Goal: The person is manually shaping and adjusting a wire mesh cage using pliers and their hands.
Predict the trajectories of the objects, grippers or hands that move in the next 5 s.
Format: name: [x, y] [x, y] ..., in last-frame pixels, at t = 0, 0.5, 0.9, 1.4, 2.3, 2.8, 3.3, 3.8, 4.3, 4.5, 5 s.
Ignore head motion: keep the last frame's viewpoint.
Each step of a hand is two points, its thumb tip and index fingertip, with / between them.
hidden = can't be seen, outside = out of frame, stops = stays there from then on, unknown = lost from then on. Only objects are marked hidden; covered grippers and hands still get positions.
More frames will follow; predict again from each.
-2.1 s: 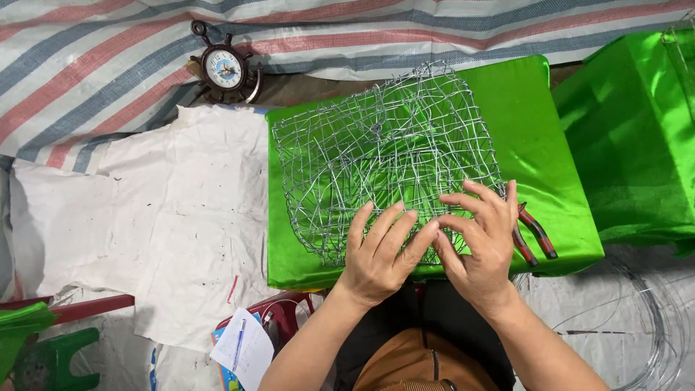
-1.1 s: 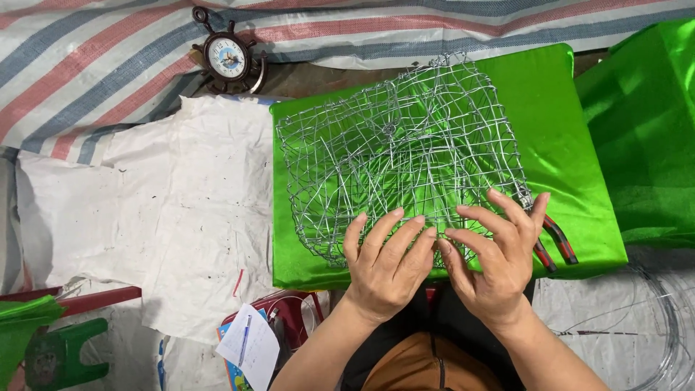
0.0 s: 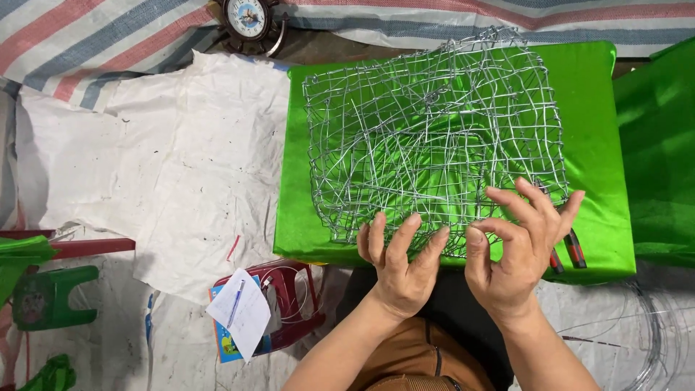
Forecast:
left hand: [435, 230]/[450, 226] [444, 237]/[455, 231] [447, 233]/[447, 224] [457, 211]/[454, 212] [461, 213]/[455, 209] [461, 210]/[452, 214] [459, 211]/[458, 202] [441, 208]/[459, 192] [454, 216]/[456, 202] [453, 215]/[452, 202] [454, 212]/[448, 205]
right hand: [472, 222]/[474, 227] [470, 217]/[474, 224] [473, 219]/[481, 223] [458, 214]/[465, 219] [465, 207]/[488, 215] [465, 207]/[490, 216] [468, 201]/[479, 215] [483, 197]/[468, 202] [471, 197]/[469, 200] [466, 199]/[463, 203] [467, 192]/[463, 196]

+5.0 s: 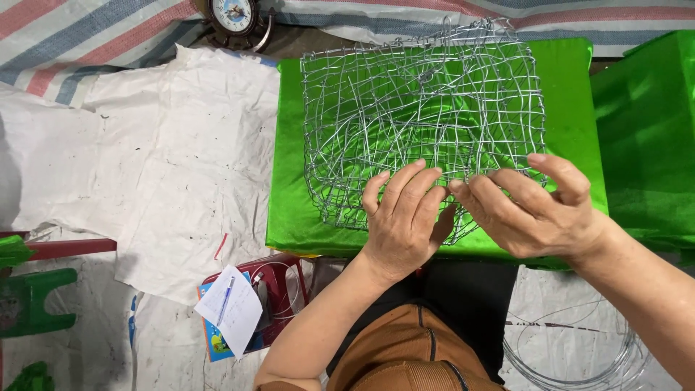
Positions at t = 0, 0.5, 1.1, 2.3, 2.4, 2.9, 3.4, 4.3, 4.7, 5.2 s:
silver wire mesh cage: [424, 128] [423, 131] [421, 139] [421, 140] [423, 140] [422, 137] [420, 128] [448, 119] [458, 124] [459, 130]
left hand: [449, 195]/[444, 187] [448, 197]/[449, 191] [448, 200]/[445, 191] [442, 204]/[443, 200] [442, 204]/[445, 198] [447, 200]/[444, 191] [450, 202]/[446, 193] [480, 201]/[472, 196] [464, 228]/[464, 210] [454, 220]/[465, 209]
right hand: [463, 174]/[459, 178] [464, 180]/[457, 180] [474, 187]/[461, 183] [468, 190]/[455, 183] [467, 189]/[456, 184] [464, 193]/[467, 201] [433, 236]/[436, 218] [435, 224]/[429, 208] [448, 230]/[436, 213] [446, 222]/[440, 217]

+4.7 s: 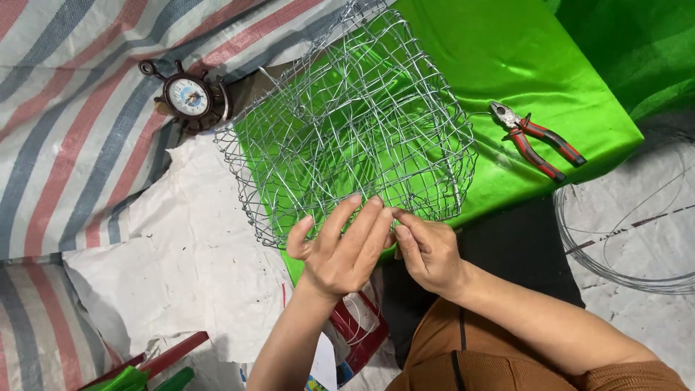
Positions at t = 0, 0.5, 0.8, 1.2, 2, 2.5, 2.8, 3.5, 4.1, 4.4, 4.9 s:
silver wire mesh cage: [350, 133] [351, 138] [351, 140] [351, 144] [343, 149] [341, 153] [338, 153] [336, 141] stops
left hand: [392, 230]/[390, 210] [384, 224]/[386, 211] [384, 219]/[384, 205] [381, 213]/[376, 200] [388, 219]/[385, 207] [394, 230]/[388, 208] [374, 219]/[380, 202] [386, 213]/[379, 186] [372, 204]/[371, 194] stops
right hand: [402, 226]/[387, 215] [394, 222]/[388, 218] [397, 219]/[388, 221] [394, 222]/[386, 223] [387, 223]/[381, 223] [389, 226]/[381, 232] [391, 222]/[389, 241] [401, 217]/[408, 242] [395, 223]/[416, 245] [394, 221]/[414, 245] [388, 219]/[396, 234]

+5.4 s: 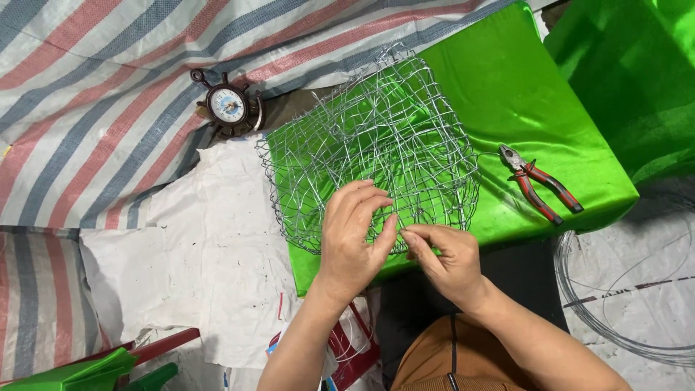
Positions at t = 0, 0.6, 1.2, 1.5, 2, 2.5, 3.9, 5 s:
left hand: [393, 212]/[392, 200] [400, 220]/[397, 207] [401, 219]/[395, 203] [400, 219]/[401, 202] [405, 220]/[399, 203] [404, 217]/[399, 204] [398, 217]/[397, 212] [401, 220]/[404, 212]
right hand: [407, 236]/[401, 237] [417, 238]/[414, 241] [427, 234]/[426, 242] [422, 231]/[422, 253] [420, 233]/[428, 262] [421, 236]/[436, 267] [408, 236]/[392, 233] [412, 233]/[405, 212]

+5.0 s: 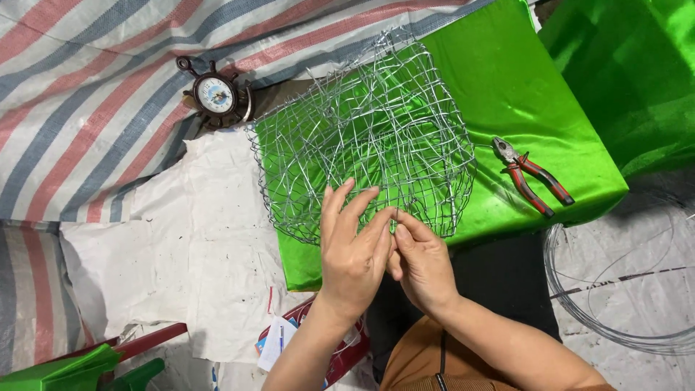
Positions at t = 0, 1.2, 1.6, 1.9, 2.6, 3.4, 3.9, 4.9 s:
silver wire mesh cage: [364, 144] [361, 150] [361, 147] [358, 155] stops
left hand: [391, 218]/[394, 209] [399, 201]/[397, 202] [397, 203]/[395, 205] [394, 201]/[393, 204] [401, 207]/[403, 215] [402, 210]/[404, 215] [396, 215]/[395, 213] [390, 209]/[388, 211]
right hand: [401, 230]/[394, 209] [399, 226]/[395, 215] [401, 227]/[397, 219] [420, 232]/[418, 228] [397, 190]/[399, 183] [403, 211]/[398, 190] [404, 207]/[399, 190] [401, 218]/[403, 214]

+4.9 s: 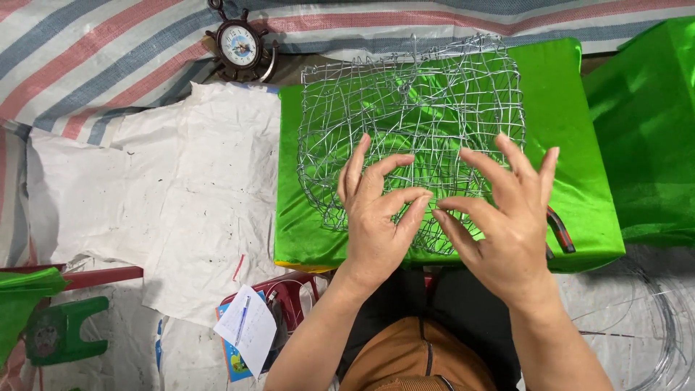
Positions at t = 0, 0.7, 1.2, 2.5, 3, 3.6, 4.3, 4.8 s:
silver wire mesh cage: [413, 141] [414, 140] [419, 139] [423, 133] [422, 139] [427, 135] [431, 133] [425, 136]
left hand: [430, 199]/[427, 200] [423, 204]/[426, 184] [421, 228]/[412, 224] [414, 220]/[403, 224] [412, 219]/[404, 224] [414, 230]/[401, 233] [427, 240]/[416, 219] [411, 240]/[399, 219]
right hand: [437, 211]/[443, 207] [425, 202]/[435, 204] [432, 199]/[440, 203] [441, 195]/[449, 209] [438, 201]/[445, 206] [436, 199]/[444, 201] [458, 175]/[469, 186] [445, 189]/[462, 190]

